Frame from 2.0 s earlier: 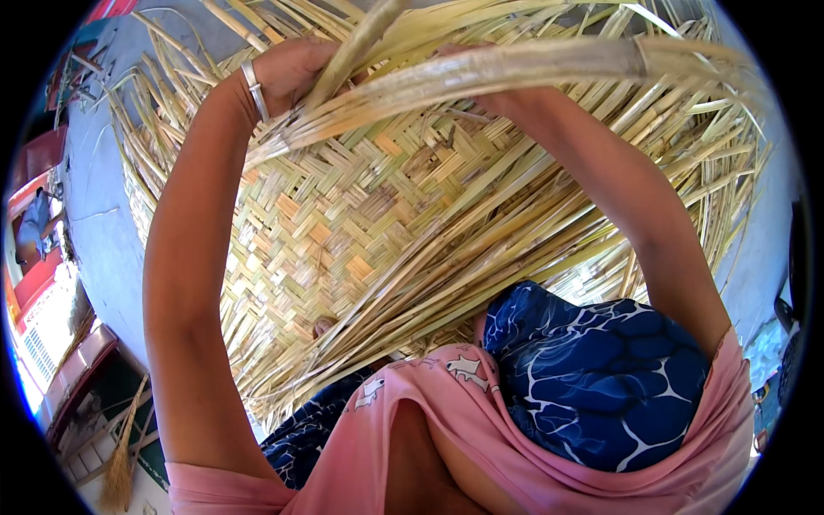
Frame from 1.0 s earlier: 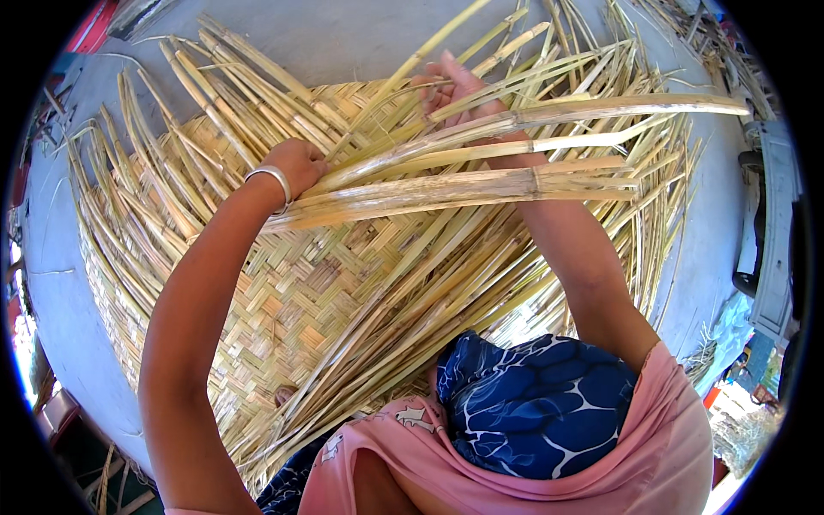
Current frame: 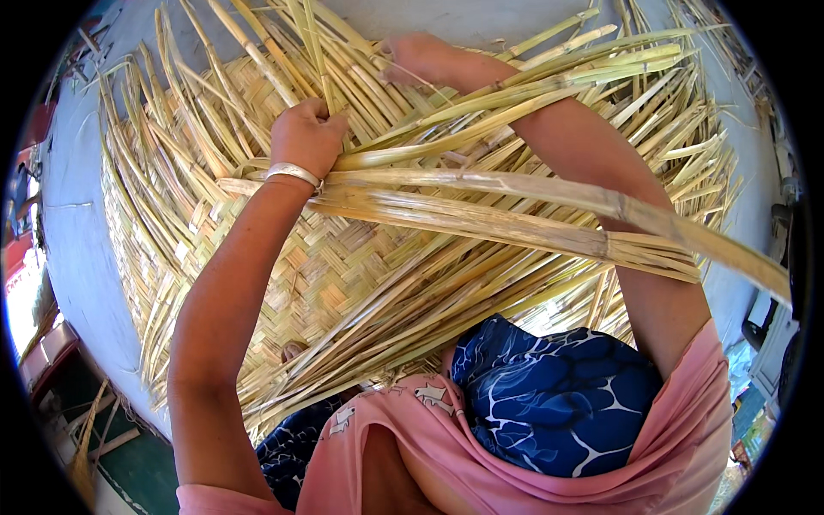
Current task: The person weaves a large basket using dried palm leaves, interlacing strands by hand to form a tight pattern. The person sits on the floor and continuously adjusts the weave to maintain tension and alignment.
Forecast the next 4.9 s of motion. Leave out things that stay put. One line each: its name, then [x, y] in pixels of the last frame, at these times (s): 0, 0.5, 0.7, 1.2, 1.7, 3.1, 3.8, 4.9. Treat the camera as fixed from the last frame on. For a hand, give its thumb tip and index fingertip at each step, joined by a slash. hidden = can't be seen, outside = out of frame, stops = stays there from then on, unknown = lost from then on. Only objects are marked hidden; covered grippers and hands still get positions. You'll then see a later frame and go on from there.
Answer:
bundle of long flat dried reed strips: [496, 224] [491, 223] [474, 188] [484, 163] [472, 139] [493, 180] [490, 227] [479, 185]
long tan reed strip: [566, 193] [562, 227] [548, 136] [554, 92] [514, 59] [544, 82] [545, 163] [536, 119]
left hand: [343, 114]/[328, 123] [324, 111]/[325, 120] [327, 110]/[324, 117] [370, 112]/[367, 109] [377, 112]/[383, 102] [355, 131]/[355, 125] [325, 120]/[312, 131] [321, 108]/[312, 114]
right hand: [377, 79]/[383, 61] [378, 80]/[376, 71] [369, 81]/[356, 74] [412, 45]/[404, 39] [466, 66]/[464, 55] [472, 28]/[460, 35] [359, 69]/[366, 54] [340, 65]/[343, 65]

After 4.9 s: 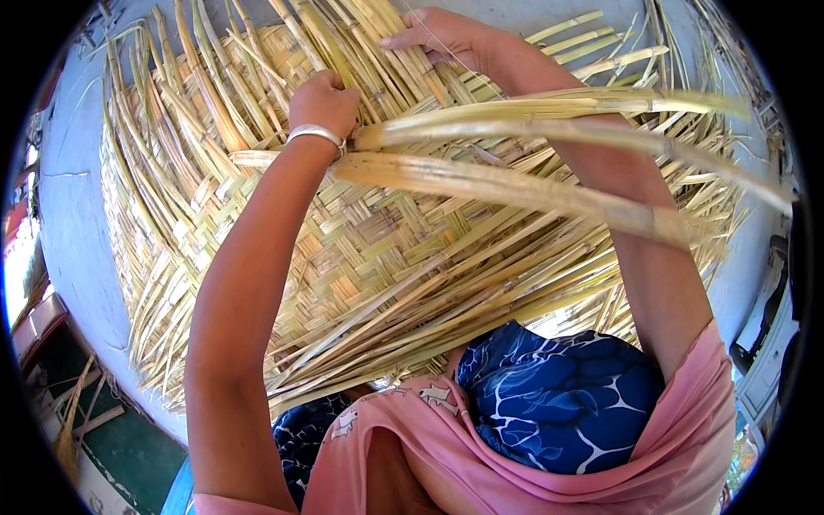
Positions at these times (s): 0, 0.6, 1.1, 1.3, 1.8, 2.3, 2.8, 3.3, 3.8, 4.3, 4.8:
bundle of long flat dried reed strips: [509, 188] [509, 157] [514, 175] [514, 180] [509, 182] [507, 163] [463, 116] [455, 106] [443, 98] [474, 149] [508, 170]
long tan reed strip: [573, 131] [577, 76] [589, 103] [588, 111] [580, 125] [573, 86] hidden hidden hidden [473, 49] [479, 23]
left hand: [353, 88]/[341, 94] [388, 111]/[387, 103] [376, 116]/[382, 111] [386, 119]/[383, 108] [400, 124]/[390, 112] [390, 105]/[385, 101] [361, 53]/[345, 72] [335, 78]/[324, 72] [334, 37]/[339, 64] [337, 105]/[340, 83] [361, 112]/[345, 107]
right hand: [380, 45]/[380, 46] [464, 42]/[463, 29] [467, 54]/[465, 44] [463, 57]/[468, 49] [471, 67]/[478, 58] [474, 69]/[477, 58] [446, 73]/[424, 67] [433, 57]/[413, 70] [453, 40]/[423, 49] [455, 39]/[429, 40] outside/[465, 2]

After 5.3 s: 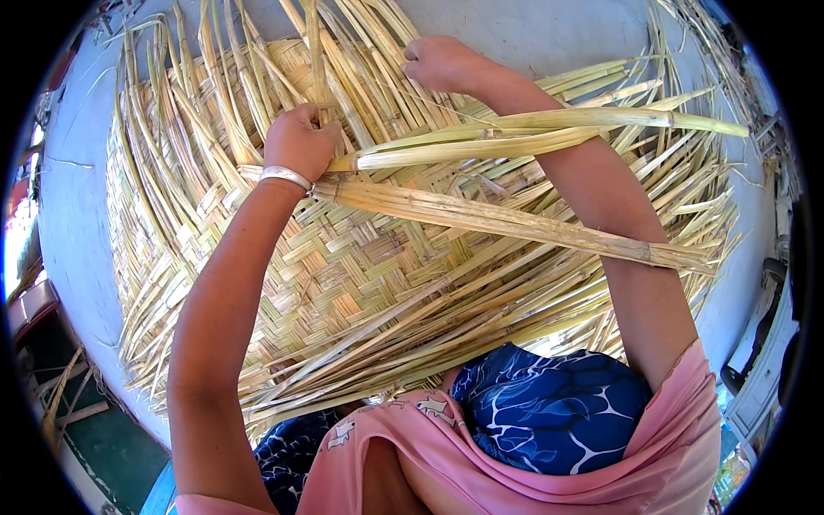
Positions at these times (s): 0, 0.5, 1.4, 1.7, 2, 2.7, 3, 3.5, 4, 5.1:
bundle of long flat dried reed strips: [500, 220] [503, 219] [483, 221] [477, 218] [479, 218] [503, 166] [500, 165] [486, 122] [456, 97] [498, 160]
long tan reed strip: [314, 45] [297, 45] hidden hidden hidden hidden hidden hidden hidden hidden
yellow-green reed strip: [554, 120] [547, 106] [546, 137] [539, 130] [536, 128] [543, 101] [534, 104] [517, 89] hidden hidden
tapered pale yellow reed strip: [515, 147] [515, 138] [514, 155] [505, 150] [502, 149] hidden hidden hidden hidden [503, 98]
left hand: [334, 124]/[320, 125] [329, 125]/[315, 129] [332, 122]/[321, 130] [330, 124]/[318, 132] [331, 121]/[316, 121] [368, 122]/[358, 115] [367, 127]/[367, 120] [376, 108]/[360, 109] [360, 86]/[341, 104] [333, 134]/[327, 128]
right hand: [403, 67]/[415, 63] [384, 73]/[393, 68] [393, 83]/[383, 74] [388, 77]/[375, 65] [384, 70]/[371, 59] [462, 55]/[459, 45] [481, 74]/[480, 65] [493, 81]/[489, 71] [453, 74]/[430, 72] [457, 54]/[444, 65]

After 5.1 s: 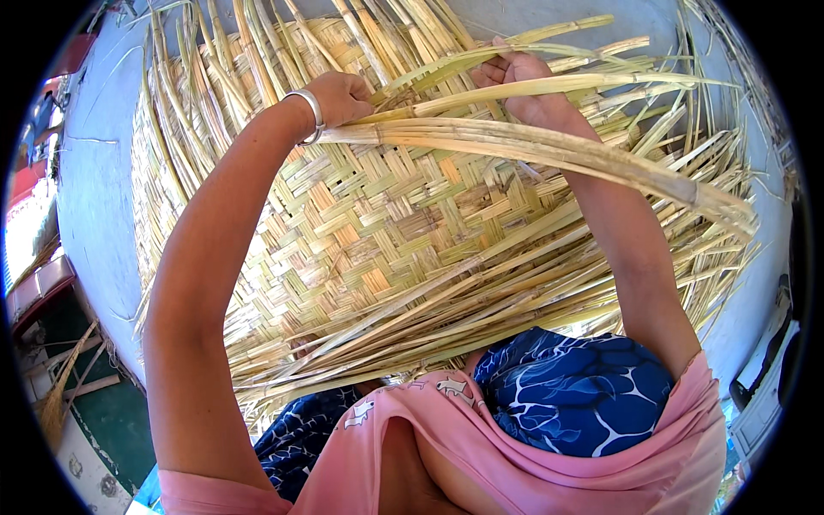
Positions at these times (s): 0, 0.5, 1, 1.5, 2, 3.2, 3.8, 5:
bundle of long flat dried reed strips: [534, 145] [498, 110] [529, 141] [527, 230] [550, 201] [555, 185] [553, 190] [530, 159]
yellow-green reed strip: hidden hidden [556, 46] [600, 156] [608, 118] [552, 35] [564, 51] [563, 56]
tapered pale yellow reed strip: [541, 85] [519, 72] [541, 87] [567, 116] [581, 128] [530, 56] [540, 76] [542, 73]
left hand: [372, 109]/[366, 104] [387, 87]/[373, 99] [387, 101]/[384, 97] [381, 122]/[372, 121] [367, 101]/[355, 104] [349, 95]/[338, 94] [353, 99]/[342, 101] [383, 96]/[376, 91]
right hand: [496, 40]/[483, 50] [512, 48]/[495, 53] [492, 65]/[469, 58] outside [349, 33]/[315, 15] [405, 57]/[409, 54] [406, 55]/[410, 56] [461, 17]/[455, 9]

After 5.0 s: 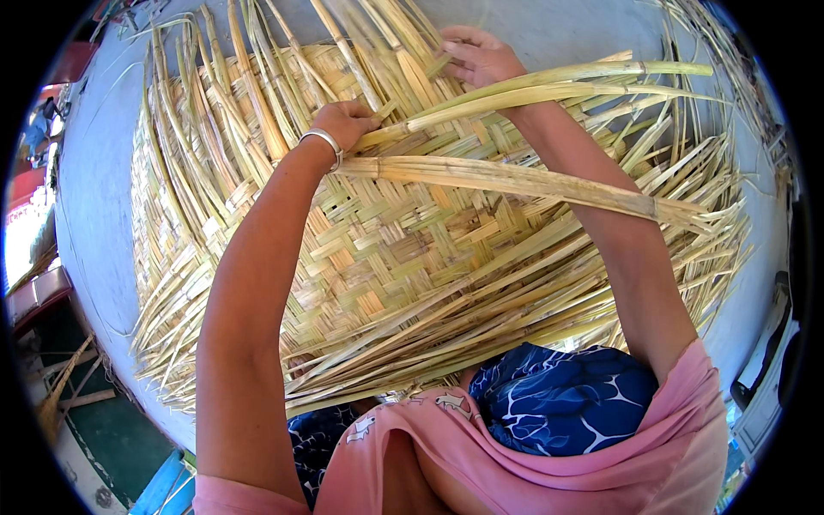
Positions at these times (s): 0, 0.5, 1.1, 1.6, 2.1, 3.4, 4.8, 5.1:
bundle of long flat dried reed strips: [518, 180] [528, 179] [505, 150] [477, 131] [527, 169] [532, 170] [523, 144] [482, 109]
yellow-green reed strip: [547, 77] [579, 80] [535, 62] [446, 49] [285, 53] [258, 60] [543, 36] hidden
tapered pale yellow reed strip: [528, 95] [552, 120] [535, 100] [480, 75] [403, 64] [451, 44] [518, 91] [488, 68]
left hand: [375, 123]/[368, 118] [379, 128]/[375, 125] [380, 105]/[365, 124] [363, 119]/[356, 121] [328, 118]/[317, 122] [318, 122]/[314, 130] [367, 119]/[363, 119] [366, 118]/[351, 121]
right hand: [448, 44]/[443, 36] [501, 76]/[497, 59] [554, 66]/[560, 42] [482, 58]/[458, 51] [411, 68]/[395, 52] [353, 56]/[364, 43] [445, 92]/[448, 102] [457, 93]/[448, 101]

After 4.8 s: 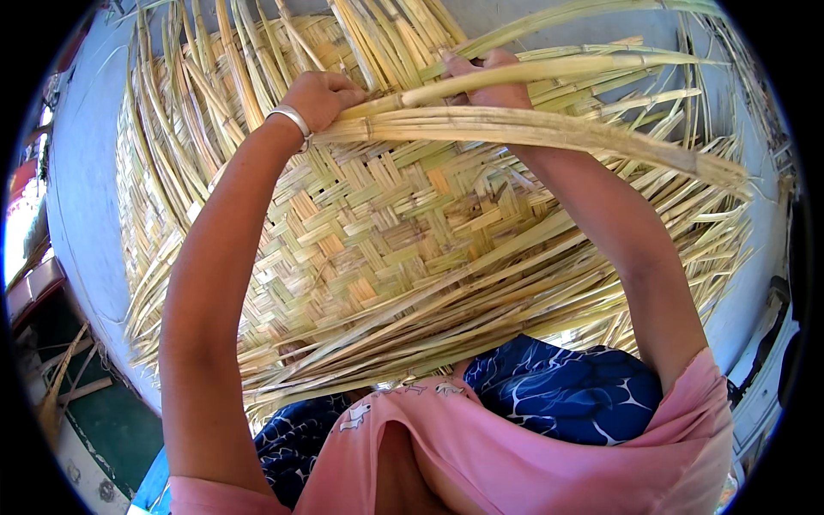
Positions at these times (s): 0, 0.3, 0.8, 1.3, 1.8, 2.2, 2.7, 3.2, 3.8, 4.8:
bundle of long flat dried reed strips: [530, 127] [488, 88] [511, 114] [527, 168] [530, 193] [530, 179] [542, 154] [549, 168] [533, 163] [507, 141]
tapered pale yellow reed strip: [528, 71] [497, 44] [353, 40] [217, 76] [202, 105] [222, 79] [239, 41] outside [242, 15] [481, 47]
left hand: [361, 95]/[356, 94] [359, 93]/[343, 96] [325, 96]/[316, 92] [274, 100]/[274, 113] [261, 116]/[265, 123] [275, 104]/[279, 115] [295, 88]/[290, 93] [318, 82]/[309, 86] [306, 85]/[297, 82] [351, 97]/[342, 92]
right hand: [448, 67]/[451, 78] [462, 69]/[451, 78] [406, 13]/[395, 18] [366, 32]/[373, 42] [372, 26]/[377, 29] [345, 37]/[361, 32] [323, 33]/[336, 27] [338, 30]/[348, 26] [325, 27]/[330, 28] [491, 46]/[481, 34]

